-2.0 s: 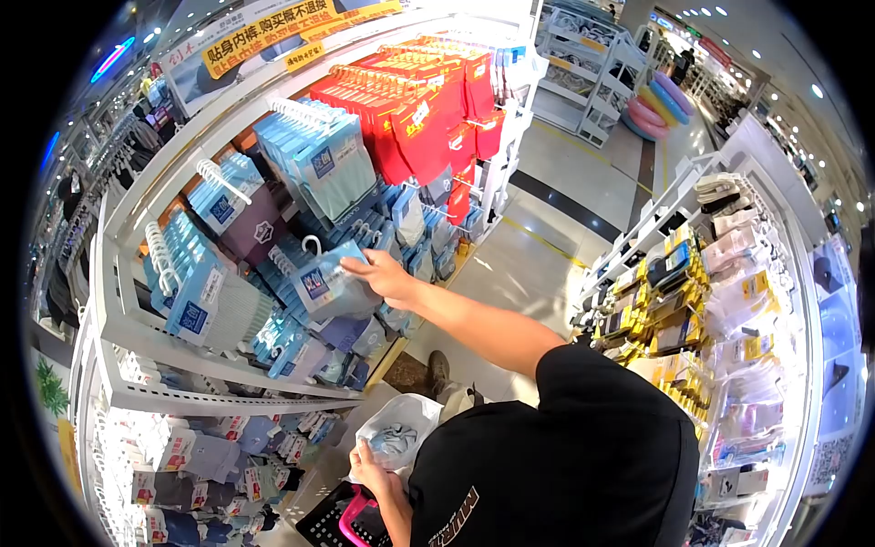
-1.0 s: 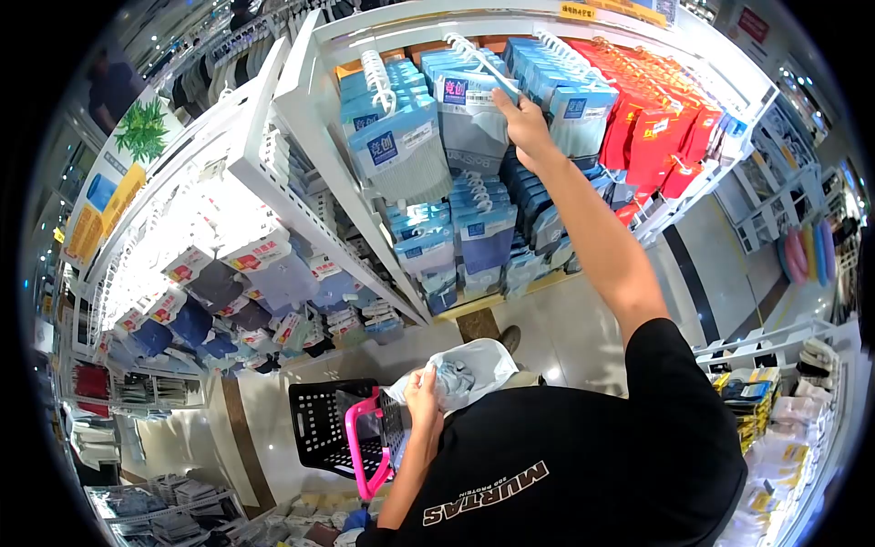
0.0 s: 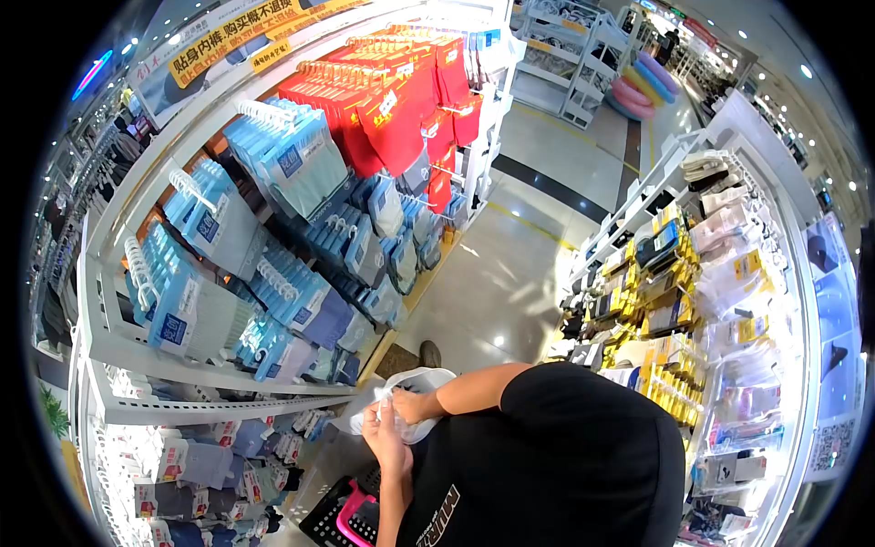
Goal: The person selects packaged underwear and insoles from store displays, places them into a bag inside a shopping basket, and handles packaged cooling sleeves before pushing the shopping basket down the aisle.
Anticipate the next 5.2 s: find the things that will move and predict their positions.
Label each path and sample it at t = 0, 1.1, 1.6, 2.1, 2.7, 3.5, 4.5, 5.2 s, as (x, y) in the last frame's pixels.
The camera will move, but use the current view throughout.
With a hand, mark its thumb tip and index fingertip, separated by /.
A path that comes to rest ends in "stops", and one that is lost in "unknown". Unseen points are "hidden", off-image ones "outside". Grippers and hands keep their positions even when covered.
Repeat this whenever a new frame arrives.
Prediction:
gray underwear pack with blue header: hidden (356, 395) (233, 240) (223, 252) (223, 252) (223, 252) hidden hidden
gray underwear pack with blue header: hidden hidden hidden hidden hidden (380, 416) (233, 252) (238, 234)
white mesh bag: (403, 406) (379, 416) (365, 447) (366, 439) (356, 446) (357, 442) (382, 437) (350, 464)
left hand: (382, 403)/(388, 408) (338, 438)/(342, 439) (338, 459)/(343, 462) (341, 461)/(346, 460) (363, 420)/(370, 423) (339, 429)/(347, 430) (346, 453)/(351, 454) (356, 428)/(361, 427)
right hand: (395, 419)/(391, 411) (372, 372)/(360, 364) (247, 201)/(246, 188) (276, 264)/(275, 246) (377, 448)/(364, 447) (381, 414)/(370, 401) (223, 224)/(221, 205) (391, 428)/(385, 424)

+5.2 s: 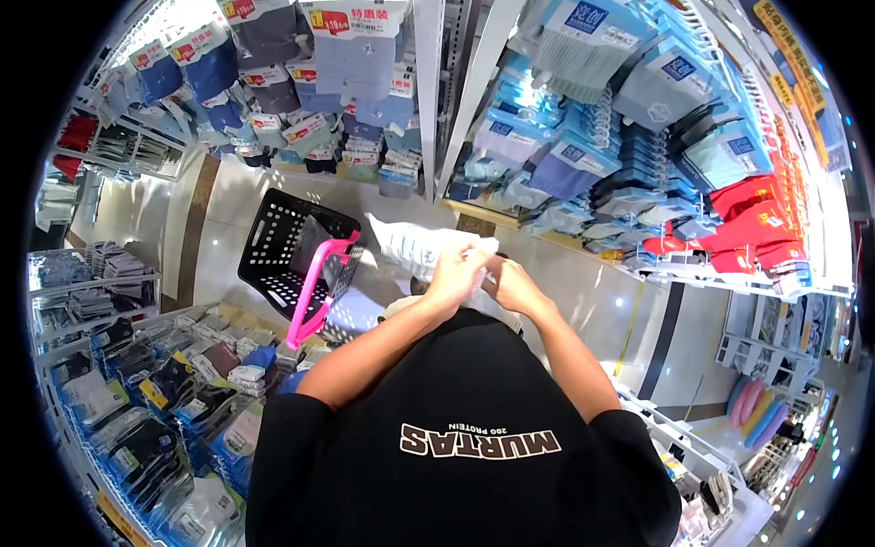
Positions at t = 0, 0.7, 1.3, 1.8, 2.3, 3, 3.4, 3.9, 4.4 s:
gray underwear pack with blue header: hidden hidden hidden (533, 235) (666, 97) stops
white mesh bag: (435, 252) (470, 272) (469, 269) (457, 278) (433, 273) (235, 210) (279, 294) (326, 286) (398, 308)
black shopping basket with pink handle: (298, 256) (298, 256) (298, 256) (298, 256) (298, 256) (298, 256) (279, 255) (309, 258) (365, 276)
left hand: (489, 251)/(489, 254) (539, 320)/(537, 315) (499, 301)/(508, 287) (422, 267)/(423, 258) (406, 276)/(409, 267) (207, 268)/(204, 260) (311, 276)/(312, 280) (369, 262)/(367, 266) (409, 239)/(406, 236)
right hand: (483, 281)/(482, 271) (490, 300)/(481, 278) (489, 291)/(481, 274) (566, 232)/(564, 221) (712, 98)/(707, 87) (572, 205)/(591, 194) (437, 288)/(438, 271) (479, 296)/(484, 290) (511, 322)/(513, 319)

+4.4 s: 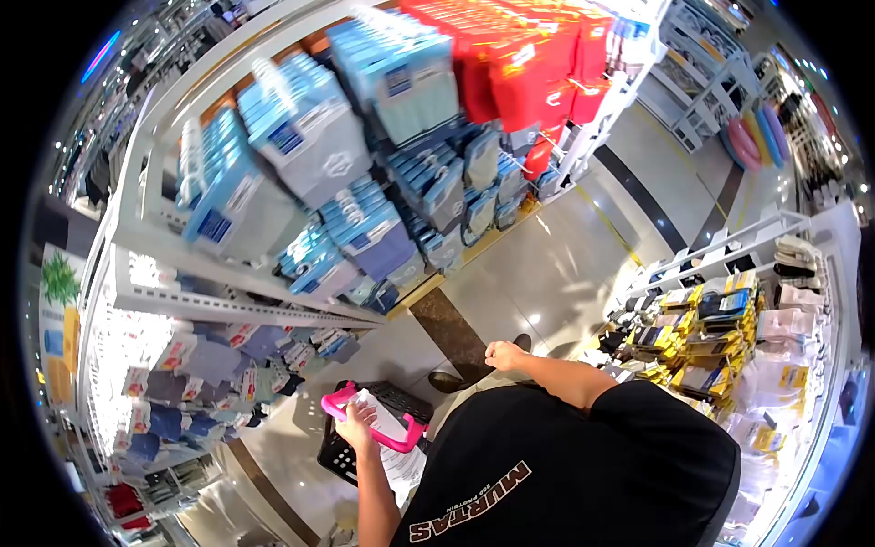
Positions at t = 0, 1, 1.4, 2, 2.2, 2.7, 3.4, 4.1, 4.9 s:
white mesh bag: (392, 444) (483, 370) (513, 320) (552, 288) (573, 270) (589, 283) (563, 276) (648, 121) (647, 136)
black shopping basket with pink handle: (372, 435) (414, 377) (428, 363) (484, 327) (503, 314) (497, 327) (490, 338) (471, 349) (471, 349)
left hand: (350, 402)/(350, 400) (461, 324)/(457, 322) (527, 306)/(524, 307) (561, 271)/(557, 274) (587, 250)/(581, 254) (599, 264)/(585, 269) (569, 266)/(559, 280) (673, 150)/(666, 141) (649, 141)/(650, 142)
right hand: (487, 362)/(489, 356) (596, 311)/(596, 312) (618, 265)/(617, 266) (613, 224)/(612, 224) (616, 219)/(615, 220) (630, 219)/(629, 221) (633, 207)/(630, 207) (661, 134)/(655, 111) (675, 158)/(658, 152)

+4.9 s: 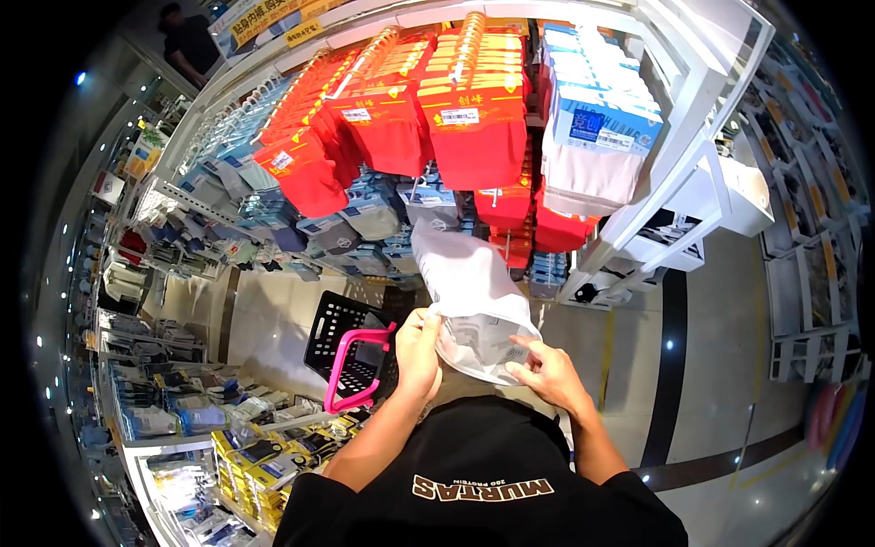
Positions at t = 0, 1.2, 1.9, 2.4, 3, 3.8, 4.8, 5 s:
white mesh bag: (476, 308) (425, 330) (388, 343) (366, 325) (380, 325) (348, 300) (349, 318) (377, 331)
bunch of red underwear packs: (381, 129) (381, 129) (381, 129) (381, 129) (368, 165) (401, 293) hidden hidden
left hand: (433, 313)/(441, 317) (402, 318)/(402, 314) (372, 328)/(366, 339) (351, 318)/(346, 335) (364, 312)/(359, 327) (359, 280)/(366, 296) (387, 343)/(388, 346) (381, 319)/(386, 327)
right hand: (511, 370)/(516, 344) (425, 317)/(438, 314) (362, 132)/(411, 95) (349, 119)/(385, 85) (344, 151)/(363, 115) (380, 303)/(392, 265) (408, 335)/(415, 326) (418, 341)/(425, 332)

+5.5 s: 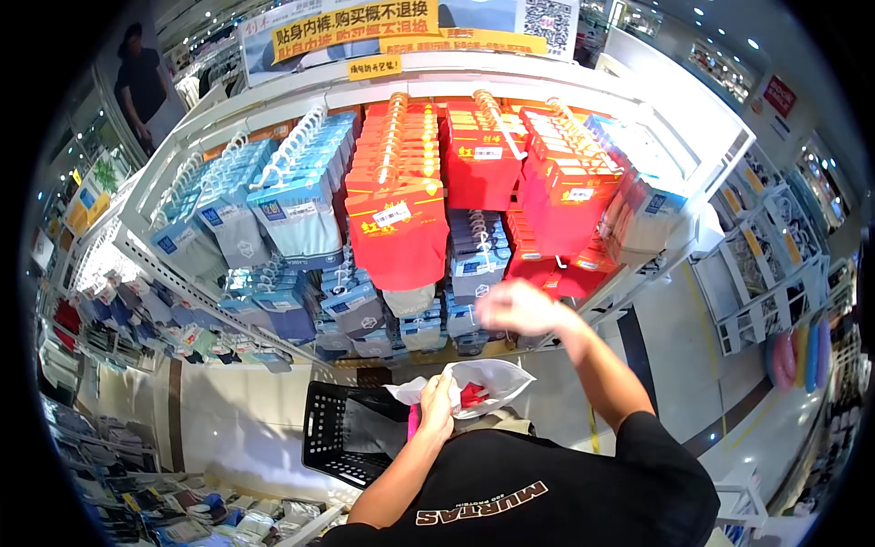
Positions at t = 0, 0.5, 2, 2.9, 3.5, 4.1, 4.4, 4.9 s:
white mesh bag: (472, 387) (457, 399) (463, 407) (434, 393) (430, 394) (472, 400) (463, 406) (455, 411)
bunch of red underwear packs: (472, 397) (457, 404) (462, 414) hidden hidden hidden hidden hidden
bunch of red underwear packs: (483, 170) (481, 170) (490, 195) (477, 378) hidden hidden hidden hidden
left hand: (446, 373)/(452, 381) (429, 384)/(435, 391) (437, 394)/(440, 401) (429, 366)/(435, 372) (472, 377)/(474, 383) (447, 382)/(453, 389) (449, 382)/(454, 393) (430, 394)/(437, 402)
right hand: (485, 320)/(482, 314) (479, 150)/(530, 130) (500, 188)/(502, 162) (484, 388)/(484, 358) (459, 402)/(458, 388) (476, 400)/(471, 391) (483, 193)/(508, 174) (473, 137)/(492, 126)

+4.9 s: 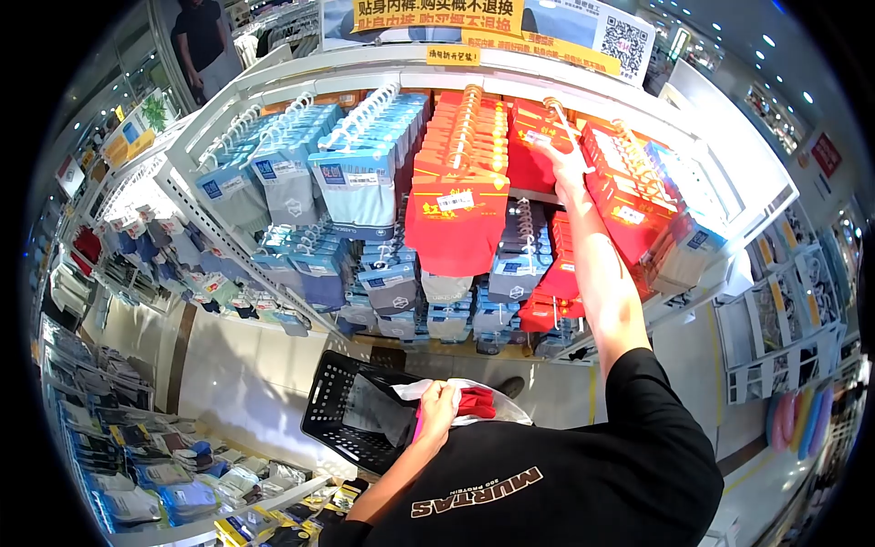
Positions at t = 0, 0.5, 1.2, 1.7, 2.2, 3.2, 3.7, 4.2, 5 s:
white mesh bag: (472, 403) (473, 403) (456, 389) (449, 390) (443, 379) (395, 358) (365, 391) (400, 424) (378, 400)
black shopping basket with pink handle: (361, 410) (361, 410) (361, 410) (361, 410) (361, 410) (361, 410) (361, 410) (361, 410) (349, 395)
bunch of red underwear packs: (539, 153) (546, 175) (518, 357) (501, 362) hidden hidden hidden hidden hidden
left hand: (451, 382)/(455, 392) (453, 382)/(457, 393) (458, 360)/(461, 373) (457, 351)/(460, 363) (484, 362)/(483, 371) (347, 351)/(354, 356) (346, 394)/(353, 396) (395, 435)/(400, 441) (419, 406)/(422, 409)
right hand: (537, 142)/(556, 135) (552, 170)/(566, 148) (528, 369)/(528, 330) (510, 368)/(511, 336) (480, 394)/(478, 376) (462, 391)/(459, 371) (432, 434)/(415, 411) (432, 438)/(412, 419) (428, 430)/(425, 420)

